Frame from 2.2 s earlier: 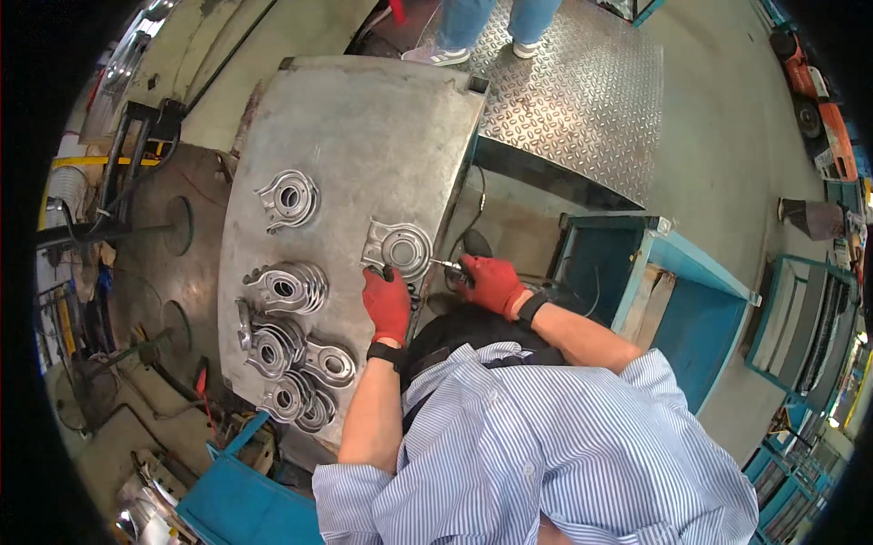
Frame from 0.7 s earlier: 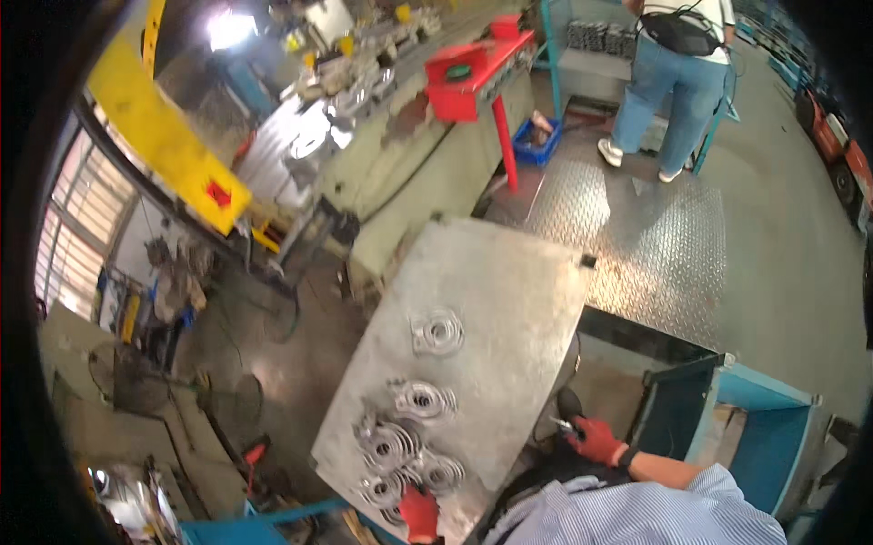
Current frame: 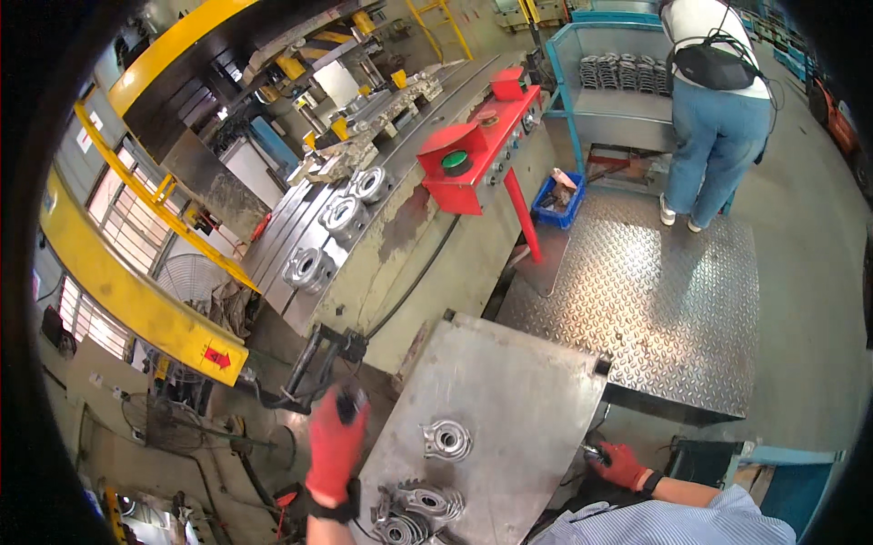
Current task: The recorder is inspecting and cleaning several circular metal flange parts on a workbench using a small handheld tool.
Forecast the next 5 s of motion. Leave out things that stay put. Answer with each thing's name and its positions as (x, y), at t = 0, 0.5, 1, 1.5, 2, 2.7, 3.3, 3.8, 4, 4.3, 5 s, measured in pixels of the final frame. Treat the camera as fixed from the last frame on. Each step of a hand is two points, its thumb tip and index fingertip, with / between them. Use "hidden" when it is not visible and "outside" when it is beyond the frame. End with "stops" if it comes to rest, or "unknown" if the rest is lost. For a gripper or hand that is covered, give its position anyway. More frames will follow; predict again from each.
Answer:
small handheld deburring tool: (595, 454) (649, 420) (650, 422) (656, 423) (667, 412) (635, 422) (620, 471) (574, 509) (566, 511) (560, 509) (558, 511)
circular metal flange: hidden hidden (369, 190) (374, 176) (331, 204) (514, 437) (528, 438) (523, 484) stops
circular metal flange: hidden hidden hidden hidden (338, 208) (513, 436) (526, 445) stops
left hand: (365, 405)/(342, 390) (395, 198)/(367, 185) (392, 208)/(366, 185) (368, 189)/(351, 185) (320, 230)/(329, 215) (512, 448)/(515, 437) (515, 450)/(509, 452) (514, 501)/(515, 506) (518, 503)/(525, 513) (518, 501)/(518, 511) (515, 499)/(515, 511)
right hand: (592, 464)/(598, 451) (643, 426)/(650, 419) (644, 426)/(651, 424) (646, 430)/(652, 424) (660, 420)/(664, 417) (631, 429)/(633, 423) (620, 476)/(624, 467) (575, 520)/(581, 503) (565, 522)/(570, 502) stops

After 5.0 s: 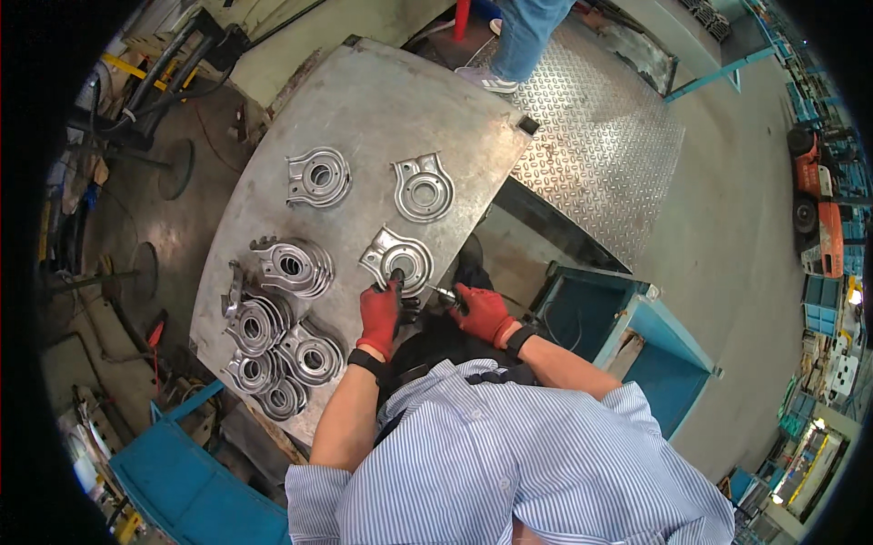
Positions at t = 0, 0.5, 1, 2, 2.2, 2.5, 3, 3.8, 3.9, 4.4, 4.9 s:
small handheld deburring tool: (449, 297) (455, 291) (467, 298) (468, 258) (468, 258) (468, 259) (473, 258) (468, 261) (469, 260) (468, 260) (476, 254)
circular metal flange: (401, 262) (401, 264) (306, 358) stops
circular metal flange: (423, 192) (423, 192) (423, 192) (431, 222) stops
left hand: (395, 276)/(393, 294) (394, 279)/(395, 294) (303, 378)/(298, 386) (415, 235)/(400, 235) (416, 237)/(402, 234) (418, 235)/(404, 230) (419, 231)/(404, 228) (415, 233)/(401, 230) (414, 234)/(401, 231) (407, 237)/(398, 236) (421, 233)/(406, 226)
right hand: (451, 311)/(457, 288) (456, 304)/(461, 281) (469, 312)/(473, 289) (472, 272)/(479, 255) (470, 274)/(478, 259) (471, 275)/(478, 259) (473, 273)/(480, 260) (468, 273)/(475, 258) (468, 273)/(475, 258) (463, 273)/(472, 256) (478, 264)/(485, 249)

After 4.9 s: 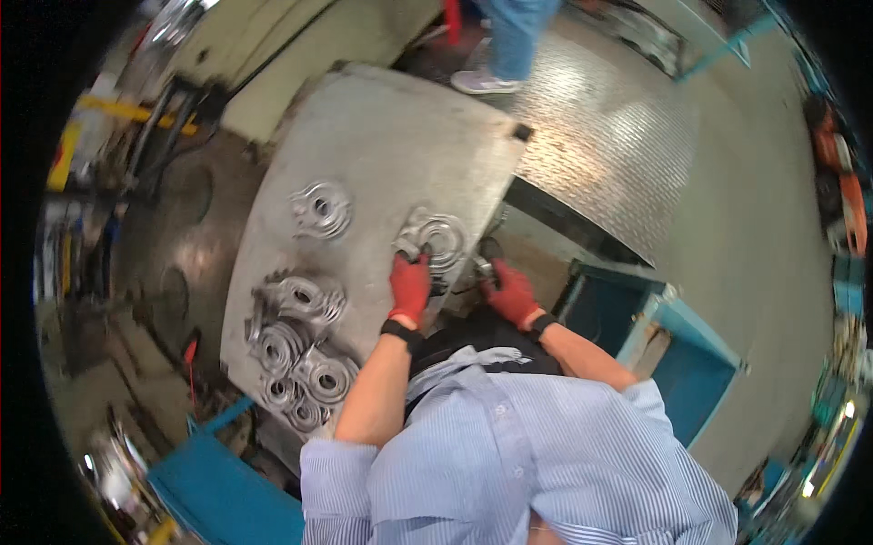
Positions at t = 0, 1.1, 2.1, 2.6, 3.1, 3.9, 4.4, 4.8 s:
small handheld deburring tool: (484, 268) (500, 267) (533, 232) (588, 234) (585, 240) (551, 256) (543, 279) (535, 276)
circular metal flange: (434, 240) (330, 376) stops
circular metal flange: hidden hidden hidden hidden outside (348, 204) (400, 249) (409, 249)
circular metal flange: hidden hidden hidden hidden outside (368, 213) (413, 253) (414, 253)
left hand: (428, 252)/(414, 246) (324, 381)/(313, 385) (182, 203)/(155, 189) outside outside (348, 227)/(348, 217) (407, 286)/(404, 284) (396, 259)/(384, 260)
right hand: (486, 278)/(493, 262) (491, 269)/(492, 258) (528, 237)/(530, 238) (579, 238)/(586, 234) (573, 242)/(580, 238) (546, 264)/(550, 254) (534, 286)/(540, 275) (528, 286)/(537, 272)

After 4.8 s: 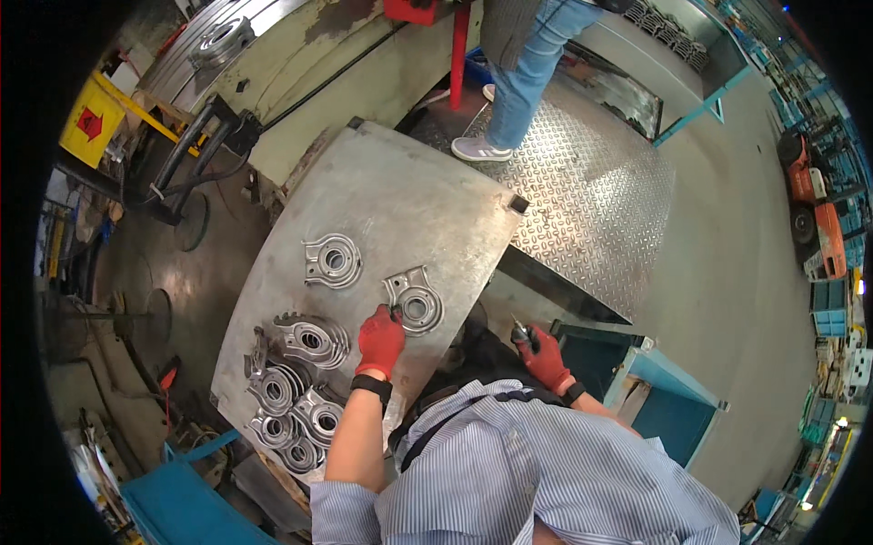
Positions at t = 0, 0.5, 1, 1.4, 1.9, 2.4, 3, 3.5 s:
small handheld deburring tool: (524, 334) (478, 357) (447, 381) (442, 381) stops
circular metal flange: (415, 305) (389, 343) (395, 365) stops
left hand: (398, 314)/(386, 315) (380, 362)/(383, 366) (392, 371)/(402, 383) (395, 370)/(386, 383) stops
right hand: (518, 342)/(525, 330) (481, 372)/(483, 347) (450, 392)/(450, 374) (445, 394)/(449, 376) stops

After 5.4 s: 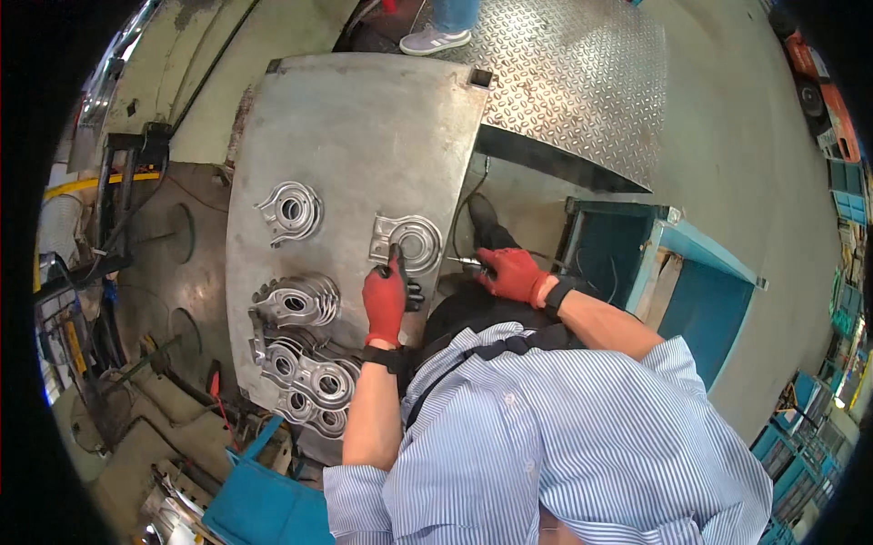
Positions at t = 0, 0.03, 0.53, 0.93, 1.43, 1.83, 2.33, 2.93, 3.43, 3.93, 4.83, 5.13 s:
small handheld deburring tool: (471, 263) (471, 264) (464, 258) (467, 263) (465, 261) (466, 261) (469, 261) (490, 234) (513, 205) (533, 181) (547, 167) (533, 183)
circular metal flange: (409, 244) (412, 244) (410, 246) (411, 244) (410, 245) (413, 244) (414, 244) (397, 244) (277, 214) (282, 208) stops
left hand: (398, 260)/(394, 275) (401, 257)/(394, 275) (407, 253)/(392, 272) (408, 253)/(392, 268) (407, 253)/(394, 266) (408, 253)/(395, 264) (413, 251)/(398, 264) (395, 249)/(390, 259) (288, 229)/(298, 233) (132, 62)/(127, 81) unknown
right hand: (480, 280)/(481, 256) (479, 279)/(480, 256) (470, 275)/(473, 256) (468, 277)/(473, 258) (467, 278)/(470, 256) (469, 277)/(475, 258) (471, 272)/(473, 251) (489, 254)/(490, 227) (515, 219)/(516, 197) (534, 193)/(537, 175) (545, 177)/(549, 165) (532, 192)/(535, 178)

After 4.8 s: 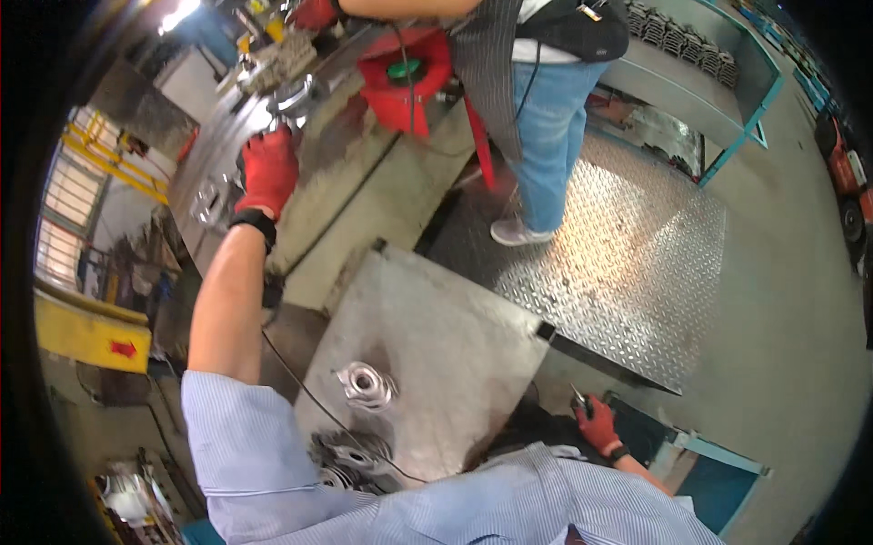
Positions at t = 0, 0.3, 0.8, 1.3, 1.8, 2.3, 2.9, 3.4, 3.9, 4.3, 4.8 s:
small handheld deburring tool: (581, 401) (566, 411) (559, 433) (545, 445) (518, 449) (491, 488) (483, 482) stops
circular metal flange: (270, 131) (272, 232) (422, 420) (441, 435) (439, 438) (438, 476) stops
circular metal flange: (271, 135) (279, 228) (430, 414) (448, 431) stops
left hand: (283, 153)/(278, 133) (291, 241)/(270, 223) (420, 429)/(419, 419) (434, 447)/(427, 449) (425, 440)/(419, 440) (430, 483)/(433, 490) (440, 473)/(435, 477) stops
right hand: (576, 410)/(583, 398) (563, 419)/(570, 406) (555, 442)/(561, 429) (541, 457)/(548, 438) (518, 463)/(523, 442) (495, 498)/(495, 477) (484, 493)/(488, 477) stops

